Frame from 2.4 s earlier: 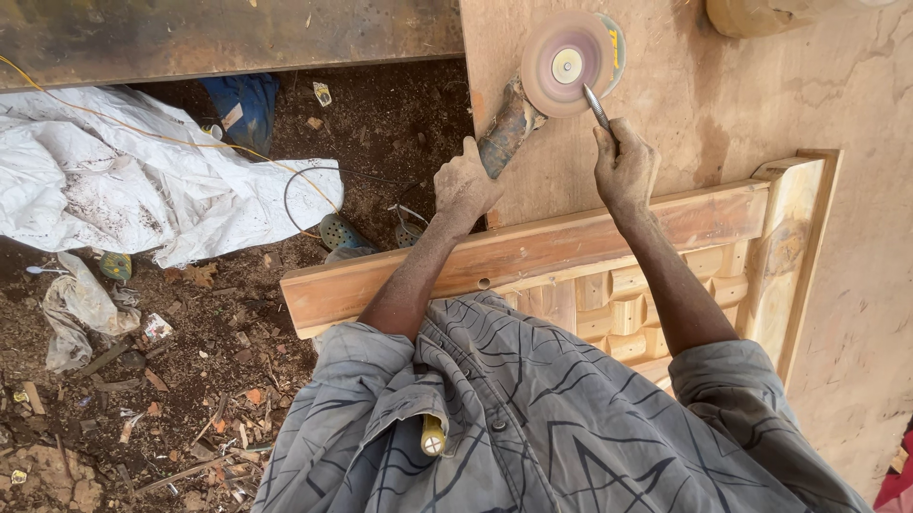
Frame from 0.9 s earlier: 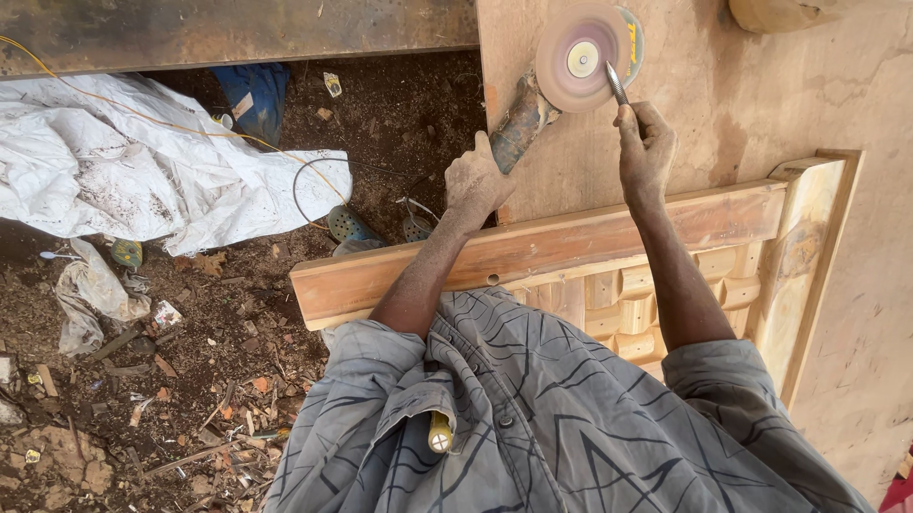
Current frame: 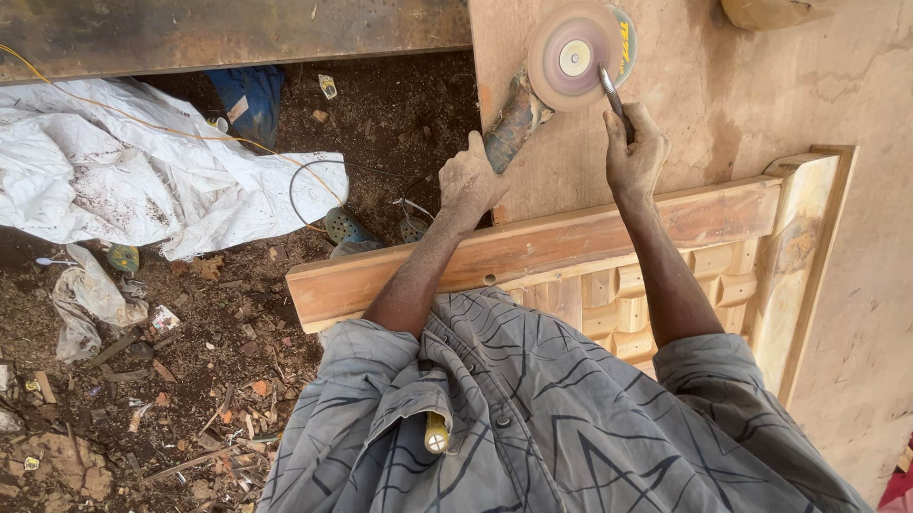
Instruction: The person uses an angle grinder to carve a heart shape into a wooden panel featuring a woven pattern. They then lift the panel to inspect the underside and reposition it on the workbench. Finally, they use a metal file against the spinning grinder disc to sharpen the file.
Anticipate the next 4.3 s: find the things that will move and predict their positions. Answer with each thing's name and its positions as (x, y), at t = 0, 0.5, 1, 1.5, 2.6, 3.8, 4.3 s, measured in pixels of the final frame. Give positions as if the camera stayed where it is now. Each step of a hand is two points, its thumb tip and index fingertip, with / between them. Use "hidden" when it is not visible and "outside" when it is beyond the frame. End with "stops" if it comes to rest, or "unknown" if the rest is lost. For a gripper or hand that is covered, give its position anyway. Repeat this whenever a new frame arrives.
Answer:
left hand: (511, 172)/(479, 148) (503, 174)/(478, 146) (501, 175)/(479, 146) stops

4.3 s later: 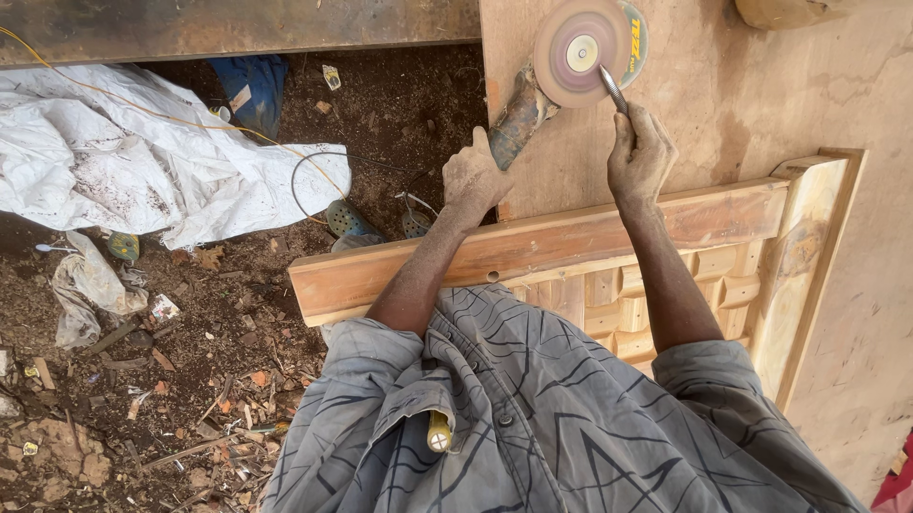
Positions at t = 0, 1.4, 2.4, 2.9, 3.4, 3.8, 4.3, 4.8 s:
right hand: (622, 113)/(622, 109) (620, 110)/(597, 138) (636, 115)/(625, 141) (632, 112)/(624, 142) (630, 115)/(624, 146) (629, 113)/(627, 139) stops

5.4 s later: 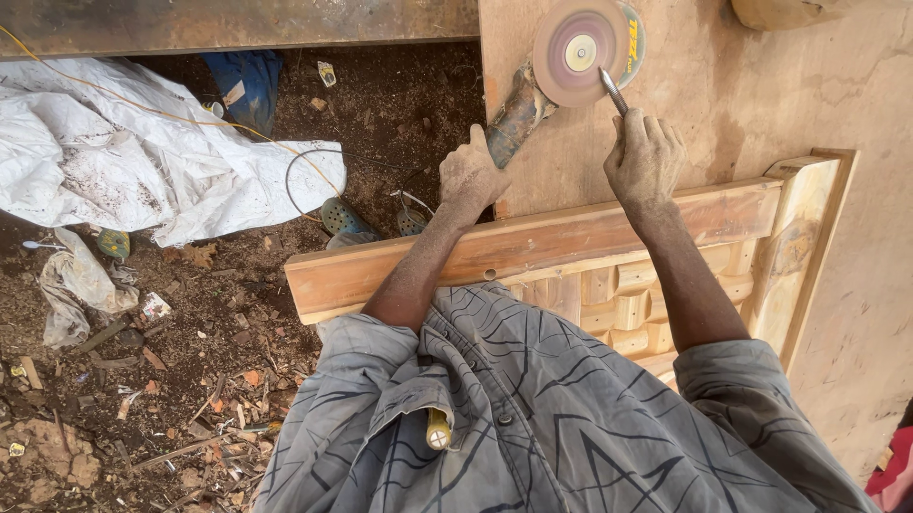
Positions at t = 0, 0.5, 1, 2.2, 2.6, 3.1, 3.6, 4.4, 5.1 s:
right hand: (621, 119)/(627, 135) (619, 122)/(626, 138) (616, 119)/(624, 135) (618, 112)/(610, 140) (619, 113)/(606, 144) (630, 109)/(616, 141) (630, 109)/(620, 139) (617, 110)/(613, 130) (622, 112)/(626, 127)

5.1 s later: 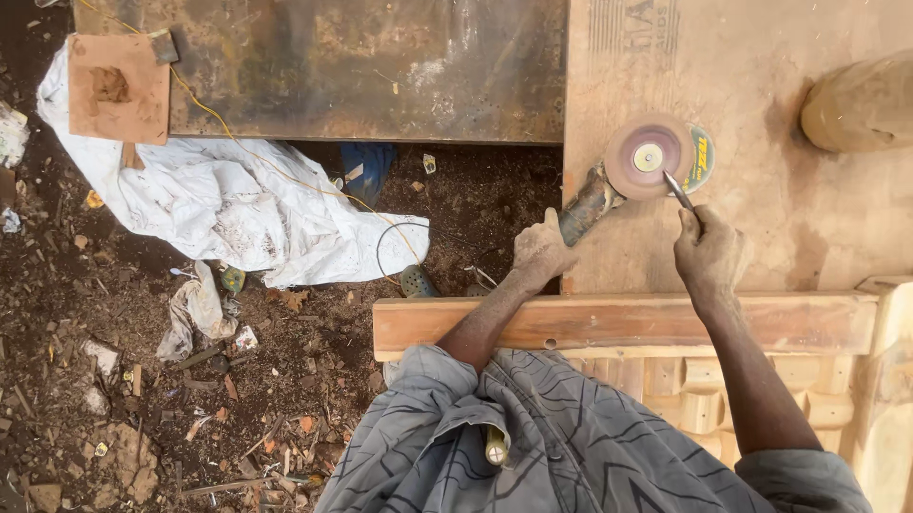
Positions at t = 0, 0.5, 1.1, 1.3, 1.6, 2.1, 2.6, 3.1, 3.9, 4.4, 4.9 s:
right hand: (684, 207)/(688, 220) (685, 206)/(691, 211) (688, 215)/(695, 198) (682, 212)/(695, 199) (685, 205)/(694, 216) (692, 200)/(692, 212) (690, 195)/(684, 214) (693, 195)/(680, 222) (695, 199)/(679, 232) (699, 201)/(697, 223) (700, 198)/(698, 222)

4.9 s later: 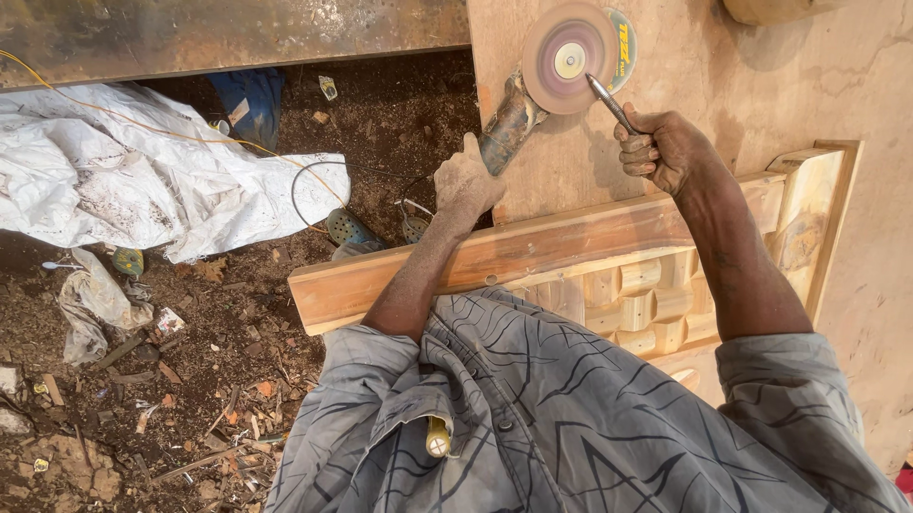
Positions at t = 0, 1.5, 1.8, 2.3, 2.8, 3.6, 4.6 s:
right hand: (628, 104)/(627, 132) (621, 108)/(624, 134) (618, 111)/(628, 134) (615, 121)/(624, 131) (619, 125)/(628, 119) (620, 124)/(631, 117) (620, 108)/(613, 138)

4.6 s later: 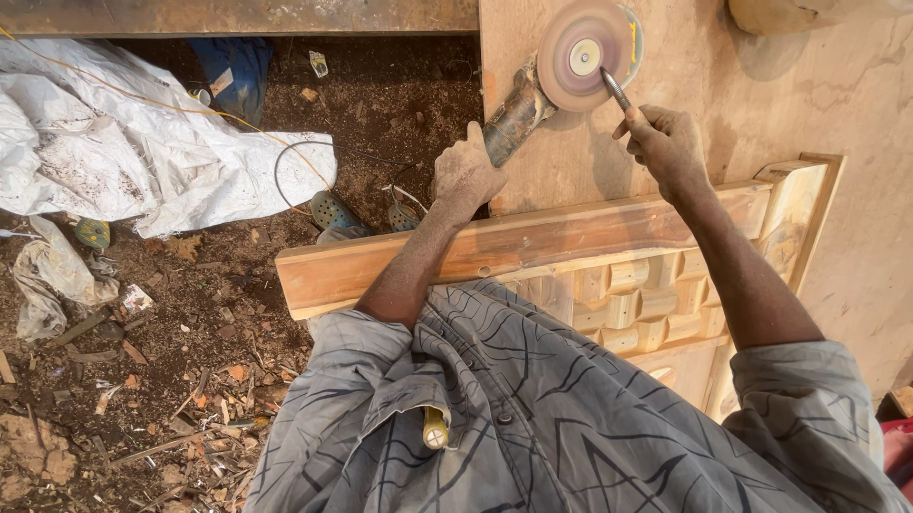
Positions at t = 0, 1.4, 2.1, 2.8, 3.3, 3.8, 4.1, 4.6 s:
right hand: (629, 106)/(619, 136) (636, 114)/(641, 132) (628, 109)/(630, 144) (623, 113)/(629, 141) (623, 112)/(631, 140) (619, 114)/(629, 136) stops

